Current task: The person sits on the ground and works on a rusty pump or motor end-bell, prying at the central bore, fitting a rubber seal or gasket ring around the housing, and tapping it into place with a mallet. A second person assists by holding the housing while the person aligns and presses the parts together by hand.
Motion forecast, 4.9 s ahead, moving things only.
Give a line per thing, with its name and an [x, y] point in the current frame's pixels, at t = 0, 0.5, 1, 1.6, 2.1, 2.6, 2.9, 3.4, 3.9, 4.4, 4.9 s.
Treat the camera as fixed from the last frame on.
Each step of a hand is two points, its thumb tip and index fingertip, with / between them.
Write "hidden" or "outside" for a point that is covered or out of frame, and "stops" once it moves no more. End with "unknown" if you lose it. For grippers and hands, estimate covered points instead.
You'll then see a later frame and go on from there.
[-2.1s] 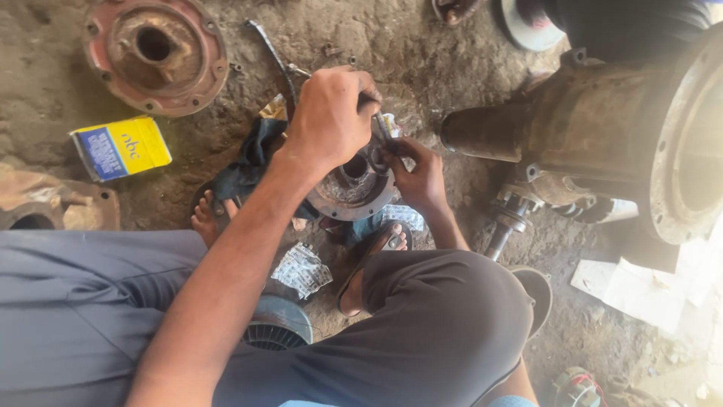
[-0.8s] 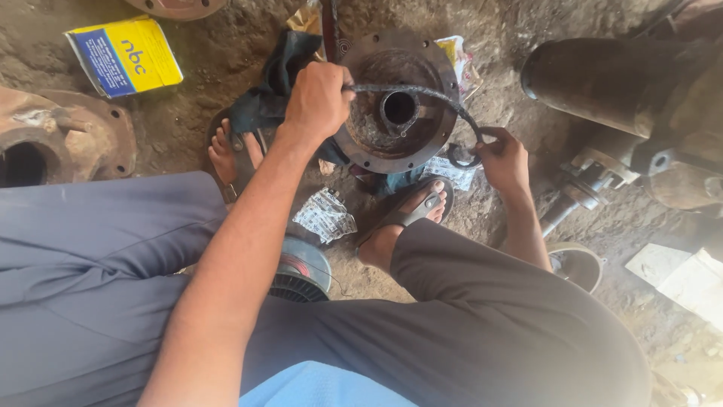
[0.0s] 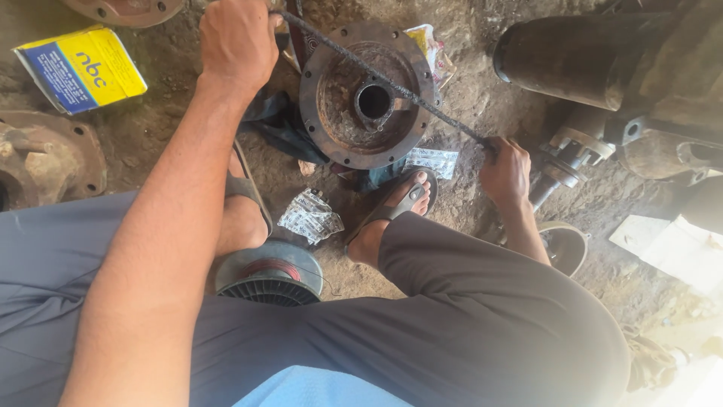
black braided packing rope: [384, 79] [392, 77] [378, 78] [324, 36] outside [398, 10] [411, 16] [409, 52] [383, 67] [385, 74] [387, 78]
left hand: [280, 13]/[268, 8] [275, 7]/[268, 0] [262, 18]/[258, 9] outside outside outside outside [343, 61]/[332, 55] [358, 116]/[346, 103] [370, 105]/[353, 103] [369, 112]/[360, 107]
right hand: [489, 148]/[486, 137] [509, 151]/[509, 141] [482, 147]/[482, 132] [431, 121]/[451, 81] [361, 31]/[361, 8] [488, 67]/[495, 52] [500, 79]/[515, 52] [436, 115]/[444, 97] [402, 101]/[418, 93] [404, 131]/[406, 96] [411, 126]/[414, 109]

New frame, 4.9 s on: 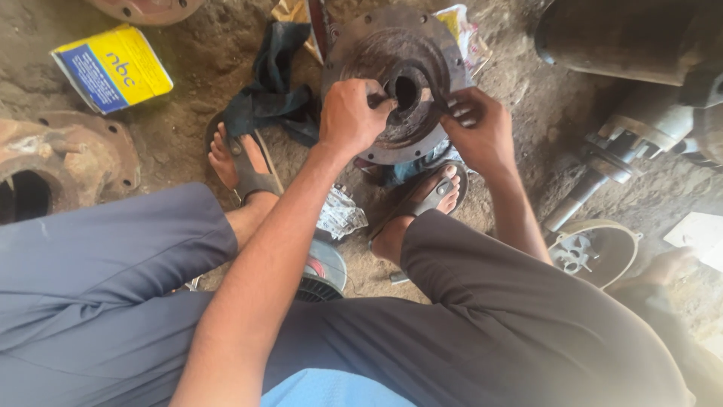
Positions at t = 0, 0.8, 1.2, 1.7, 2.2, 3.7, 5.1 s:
black braided packing rope: [416, 64] [411, 69] [415, 82] [412, 84] [409, 89] [415, 119] [413, 111]
left hand: [396, 102]/[386, 98] [396, 91]/[364, 65] [391, 82]/[382, 60] [398, 82]/[399, 45] [401, 81]/[402, 51] [386, 78]/[395, 71] [366, 134]/[382, 111]
right hand: [441, 116]/[445, 97] [428, 91]/[427, 64] [424, 97]/[425, 81] [420, 110]/[416, 83] [419, 119]/[414, 87] [414, 124]/[423, 100] [411, 135]/[420, 103]

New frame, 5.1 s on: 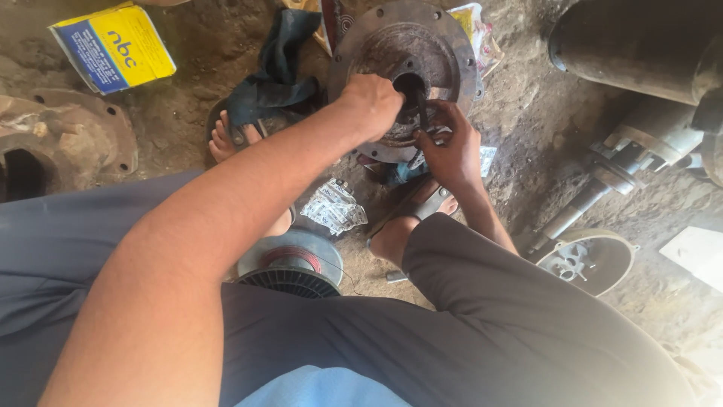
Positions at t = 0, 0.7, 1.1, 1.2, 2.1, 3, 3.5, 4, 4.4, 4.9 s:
black braided packing rope: [421, 110] [426, 104] [427, 106] [426, 106] [430, 124] hidden hidden hidden hidden hidden
left hand: [373, 130]/[389, 108] [387, 136]/[402, 88] [389, 119]/[402, 99] [387, 116]/[403, 93] [377, 85]/[374, 64] [327, 63]/[319, 52] [330, 54]/[321, 43] [342, 54]/[326, 32] [343, 48]/[332, 35] [347, 40]/[331, 36]
right hand: [418, 134]/[429, 102] [427, 134]/[434, 96] [425, 137]/[436, 98] [426, 137]/[435, 99] [437, 133]/[445, 105] [481, 131]/[477, 123] [583, 175]/[575, 168] [476, 110]/[484, 98] [476, 84]/[479, 79] [481, 83]/[471, 88]

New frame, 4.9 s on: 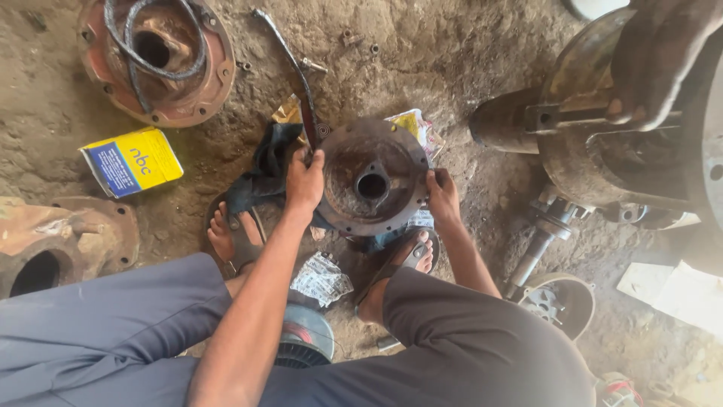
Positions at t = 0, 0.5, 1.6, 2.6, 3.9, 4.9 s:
round rusty end-bell with bolt holes: [371, 177] [368, 174] [346, 239] [359, 286] outside [673, 182]
left hand: [321, 144]/[308, 141] [307, 139]/[300, 138] [283, 200]/[283, 210] [262, 219]/[266, 234] outside [700, 80]/[600, 88]
right hand: [429, 166]/[423, 170] [430, 150]/[426, 158] [385, 214]/[384, 214] [470, 260]/[429, 274] outside outside/[680, 225]

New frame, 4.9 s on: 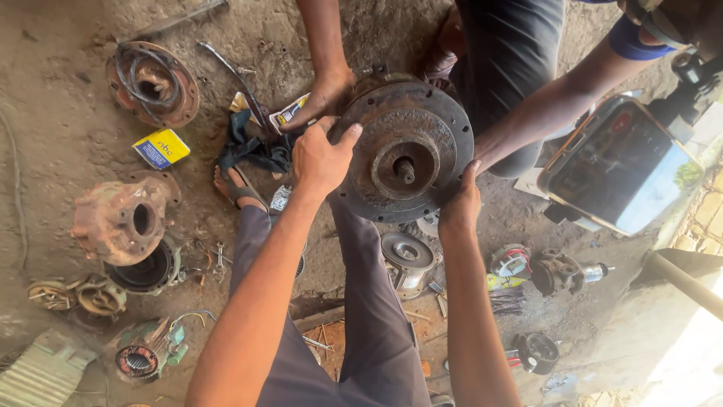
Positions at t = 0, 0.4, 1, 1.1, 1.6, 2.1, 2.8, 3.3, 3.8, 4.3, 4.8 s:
round rusty end-bell with bolt holes: [402, 153] [402, 153] [416, 147] [415, 148] [415, 148] [412, 153] [408, 157] [405, 159] [414, 151] [423, 145] [425, 154]
left hand: [356, 127]/[338, 122] [360, 128]/[339, 122] [379, 120]/[344, 110] [381, 120]/[346, 111] [384, 125]/[348, 115] [382, 129]/[346, 119] [377, 139]/[339, 123] [374, 143]/[344, 127] [374, 160]/[340, 138] [375, 162]/[342, 144] [377, 169]/[347, 158]
right hand: [479, 164]/[454, 162] [476, 166]/[456, 168] [483, 157]/[464, 168] [484, 158]/[466, 168] [481, 162]/[466, 172] [476, 168]/[462, 175] [467, 171]/[457, 179] [473, 169]/[459, 176] [472, 150]/[481, 143] [478, 142]/[487, 141] [486, 142]/[491, 142]

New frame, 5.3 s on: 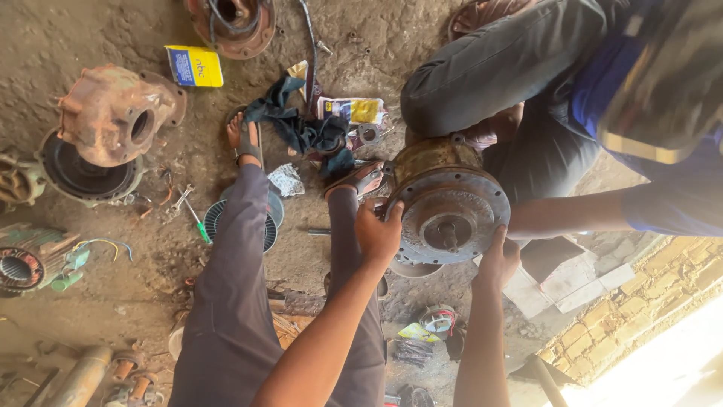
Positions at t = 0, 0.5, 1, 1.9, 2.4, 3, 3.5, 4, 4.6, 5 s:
round rusty end-bell with bolt holes: [447, 217] [454, 214] [466, 208] [471, 228] [471, 225] [462, 230] [460, 225] [458, 220] [464, 224] [475, 227]
left hand: [402, 202]/[386, 200] [416, 199]/[395, 196] [433, 195]/[408, 190] [379, 137]/[384, 144] [449, 190]/[436, 176] [434, 211]/[424, 185] [440, 220]/[430, 198] [437, 192]/[426, 186] [440, 198]/[429, 189] [455, 196]/[440, 184]
right hand: [503, 226]/[499, 230] [511, 225]/[507, 232] [522, 221]/[518, 226] [519, 243]/[509, 246] [518, 241]/[505, 247] [502, 245]/[487, 244] [480, 242]/[485, 244] [504, 236]/[488, 243] [515, 239]/[495, 241] [525, 250]/[510, 246]

